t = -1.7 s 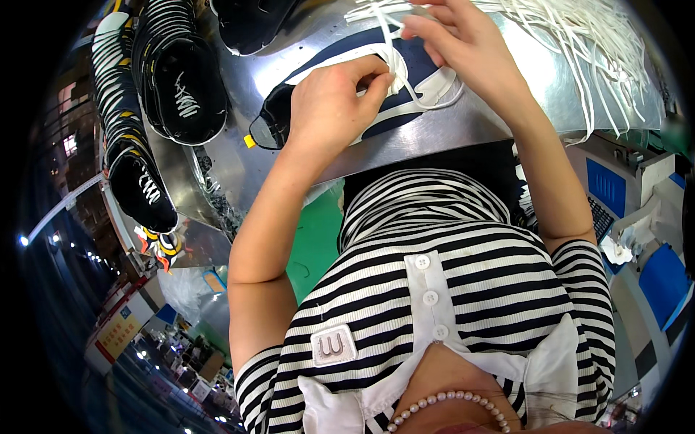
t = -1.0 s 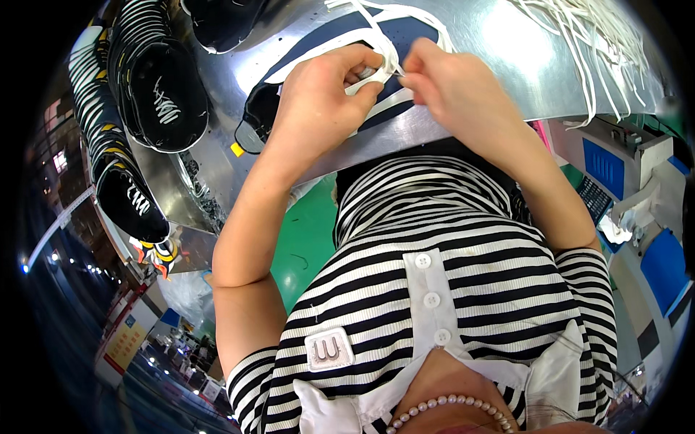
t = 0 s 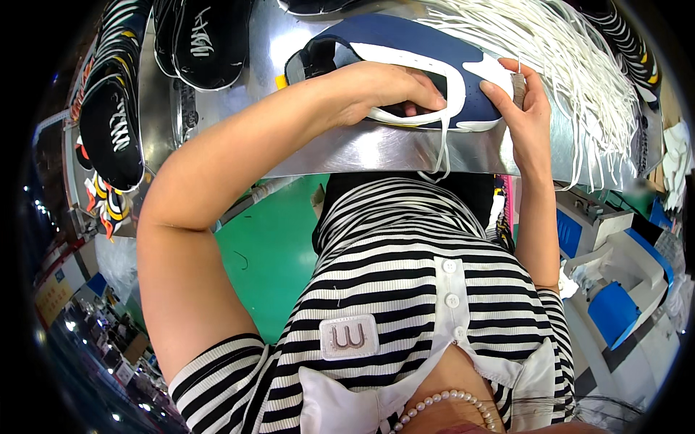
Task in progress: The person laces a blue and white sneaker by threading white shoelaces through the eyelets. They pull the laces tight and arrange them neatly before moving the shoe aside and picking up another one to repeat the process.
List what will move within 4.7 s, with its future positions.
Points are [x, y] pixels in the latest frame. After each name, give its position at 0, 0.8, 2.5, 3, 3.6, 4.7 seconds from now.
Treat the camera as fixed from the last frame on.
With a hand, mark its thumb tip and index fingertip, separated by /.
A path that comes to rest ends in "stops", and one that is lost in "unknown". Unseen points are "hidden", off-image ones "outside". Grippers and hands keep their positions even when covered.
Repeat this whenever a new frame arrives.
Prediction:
blue and white sneaker upper: [402, 74] [418, 88] [430, 90] [435, 94] [437, 91] [449, 99]
white shoelace: [443, 136] [453, 132] [468, 125] [469, 132] [476, 126] [485, 109]
lacing hook tool: [519, 85] [520, 96] [478, 93] [494, 104] hidden hidden
left hand: [444, 103]/[434, 107] [438, 89]/[435, 85] [455, 88]/[443, 94] [453, 91]/[443, 91] [449, 87]/[445, 103] [436, 122]/[438, 108]
right hand: [483, 83]/[498, 63] [501, 93]/[498, 88] [459, 98]/[473, 76] [483, 101]/[485, 100] [479, 85]/[483, 78] [506, 69]/[501, 59]

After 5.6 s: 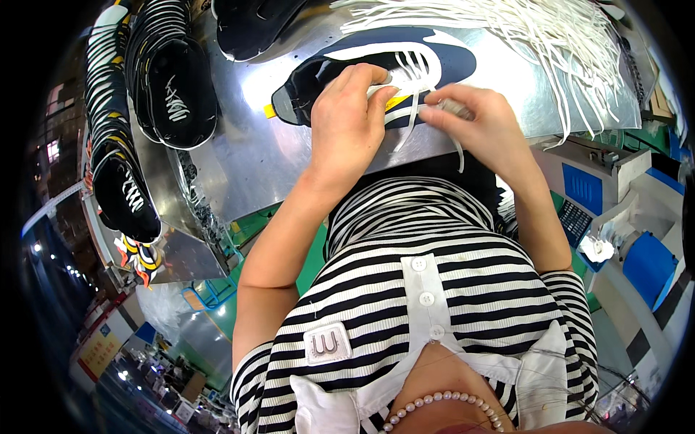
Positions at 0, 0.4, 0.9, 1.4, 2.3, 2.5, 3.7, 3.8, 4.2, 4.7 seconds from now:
blue and white sneaker upper: [375, 78] [376, 86] [375, 82] [381, 83] [389, 93] [387, 91] [369, 103] [369, 101] [377, 103] [389, 85]
white shoelace: [415, 85] [419, 97] [421, 75] [419, 78] [431, 113] [425, 131] [415, 115] [415, 117] [423, 114] [425, 86]
lacing hook tool: [451, 107] [442, 109] [451, 45] [446, 124] [516, 97] [423, 101] [433, 96] [426, 93] [462, 106] [481, 102]
left hand: [394, 89]/[381, 77] [393, 94]/[385, 83] [403, 105]/[387, 89] [403, 91]/[389, 93] [404, 131]/[401, 120] [405, 140]/[404, 129] [384, 99]/[363, 83] [385, 103]/[370, 84] [391, 97]/[379, 74] [387, 117]/[359, 75]
right hand: [431, 109]/[437, 101] [412, 109]/[415, 107] [421, 47]/[422, 44] [434, 122]/[441, 118] [479, 99]/[479, 85] [413, 111]/[403, 94] [414, 100]/[420, 90] [410, 98]/[418, 88] [445, 106]/[449, 90] [451, 104]/[463, 98]

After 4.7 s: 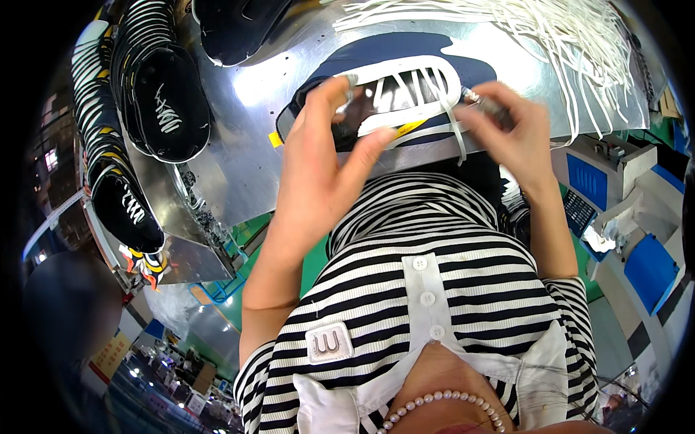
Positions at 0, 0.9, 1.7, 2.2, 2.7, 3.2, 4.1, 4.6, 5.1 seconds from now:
blue and white sneaker upper: [386, 92] [379, 49] [374, 78] [370, 78] [369, 77] [370, 74] [381, 71] [384, 77] [384, 78]
white shoelace: [426, 92] [422, 67] [417, 69] [414, 73] [416, 76] [410, 67] [415, 55] [417, 65] [414, 63]
lacing hook tool: [485, 104] [450, 150] [451, 73] [452, 64] [448, 73] [447, 66] [451, 107] [446, 98] [444, 68]
left hand: [385, 127]/[352, 82] [391, 101]/[388, 77] [399, 104]/[391, 80] [399, 104]/[388, 77] [400, 100]/[389, 75] [411, 93]/[387, 75] [405, 84]/[386, 85] [408, 106]/[391, 94] [416, 101]/[395, 89]
right hand: [454, 107]/[467, 100] [421, 162]/[418, 153] [425, 79]/[421, 67] [428, 75]/[422, 62] [418, 81]/[416, 67] [424, 67]/[434, 48] [439, 106]/[445, 101] [438, 100]/[445, 92] [423, 69]/[432, 65]

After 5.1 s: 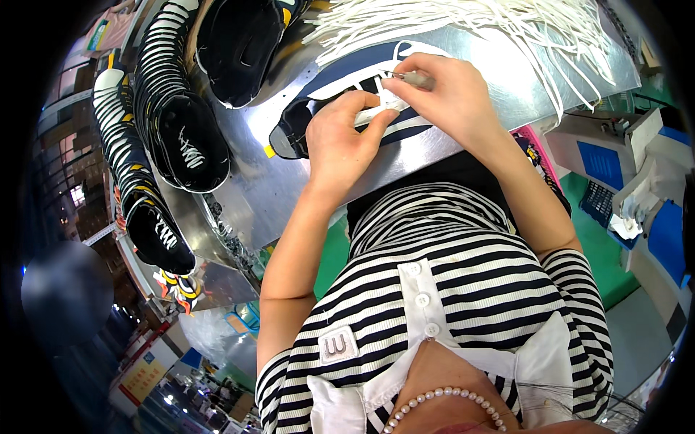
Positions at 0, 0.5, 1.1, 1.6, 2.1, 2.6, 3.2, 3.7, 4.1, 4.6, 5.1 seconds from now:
blue and white sneaker upper: [364, 100] [363, 101] [367, 97] [360, 107] [351, 121] [360, 123] [355, 133] [352, 132] stops
white shoelace: [386, 81] [395, 80] [400, 77] [388, 86] [389, 143] [379, 138] [363, 131] [387, 124] [385, 129] [380, 122] [361, 122]
lacing hook tool: [413, 79] [424, 86] [435, 117] [409, 118] [379, 121] [390, 113] [408, 99] [391, 85] [382, 110] [402, 93] [401, 127]
left hand: [395, 114]/[376, 107] [399, 115]/[380, 106] [398, 113]/[377, 107] [391, 125]/[382, 118] [378, 147]/[372, 145] [388, 151]/[374, 132] [337, 104]/[339, 97] [370, 114]/[341, 98] [363, 117]/[342, 96] [364, 120]/[326, 91] [365, 127]/[343, 92]
right hand: [393, 85]/[403, 79] [395, 93]/[399, 95] [425, 116]/[431, 114] [402, 113]/[411, 109] [390, 126]/[382, 113] unknown

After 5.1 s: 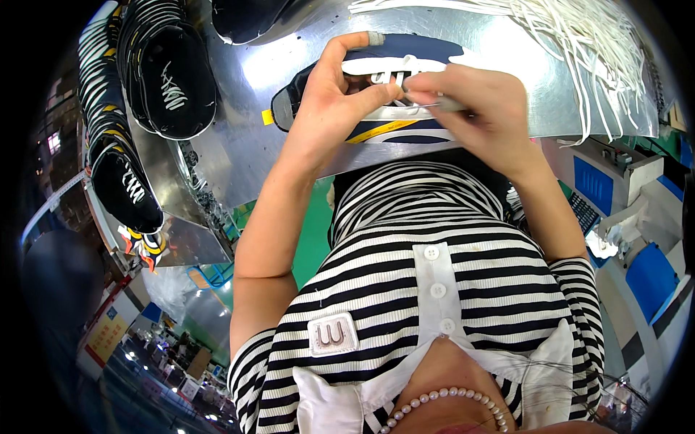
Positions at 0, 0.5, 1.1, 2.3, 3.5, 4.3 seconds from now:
blue and white sneaker upper: [375, 89] [390, 77] [389, 80] [395, 70] [362, 120] [174, 113]
white shoelace: [400, 85] [408, 76] [418, 76] [419, 62] [392, 85] [170, 120]
lacing hook tool: [445, 103] [434, 156] [448, 109] [438, 105] hidden hidden
left hand: [400, 91]/[378, 46] [387, 42]/[371, 30] [387, 105]/[376, 89] [402, 94]/[395, 80] [308, 156]/[337, 122] [189, 42]/[166, 60]
right hand: [427, 95]/[417, 79] [405, 149]/[395, 140] [420, 107]/[428, 105] [429, 106]/[436, 103] [426, 39]/[413, 35] outside

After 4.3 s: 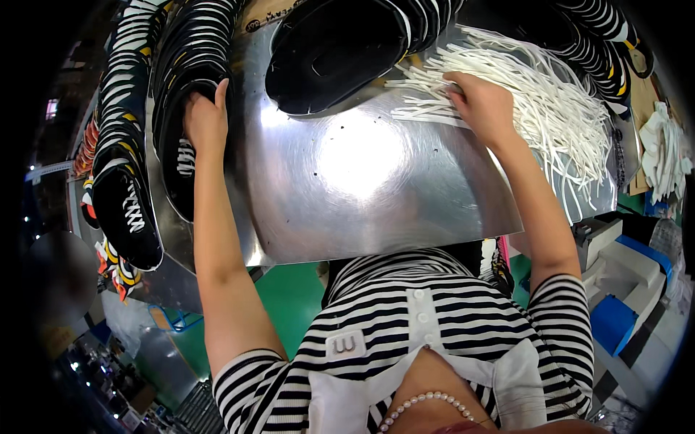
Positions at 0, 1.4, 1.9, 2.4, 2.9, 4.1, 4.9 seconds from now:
blue and white sneaker upper: [190, 152] [205, 144] stops
white shoelace: [186, 158] [199, 148] stops
lacing hook tool: hidden hidden [456, 165] [481, 190] [473, 199] hidden [474, 259]
blue and white sneaker upper: [335, 56] [413, 164] [390, 172] [406, 172] [404, 181] [398, 163] [404, 132]
white shoelace: hidden [576, 358] [430, 195] [457, 206] [461, 212] [428, 212] [448, 187]
left hand: [225, 83]/[196, 91] [400, 168]/[391, 148] [419, 145]/[419, 162] [446, 175]/[452, 180] [448, 184]/[446, 175] [410, 154]/[406, 166] [418, 171]/[415, 150]
right hand: [452, 87]/[448, 74] [659, 330]/[657, 330] [437, 166]/[442, 149] [456, 187]/[473, 173] [467, 205]/[470, 192] [464, 167]/[476, 141] [460, 263]/[462, 261]

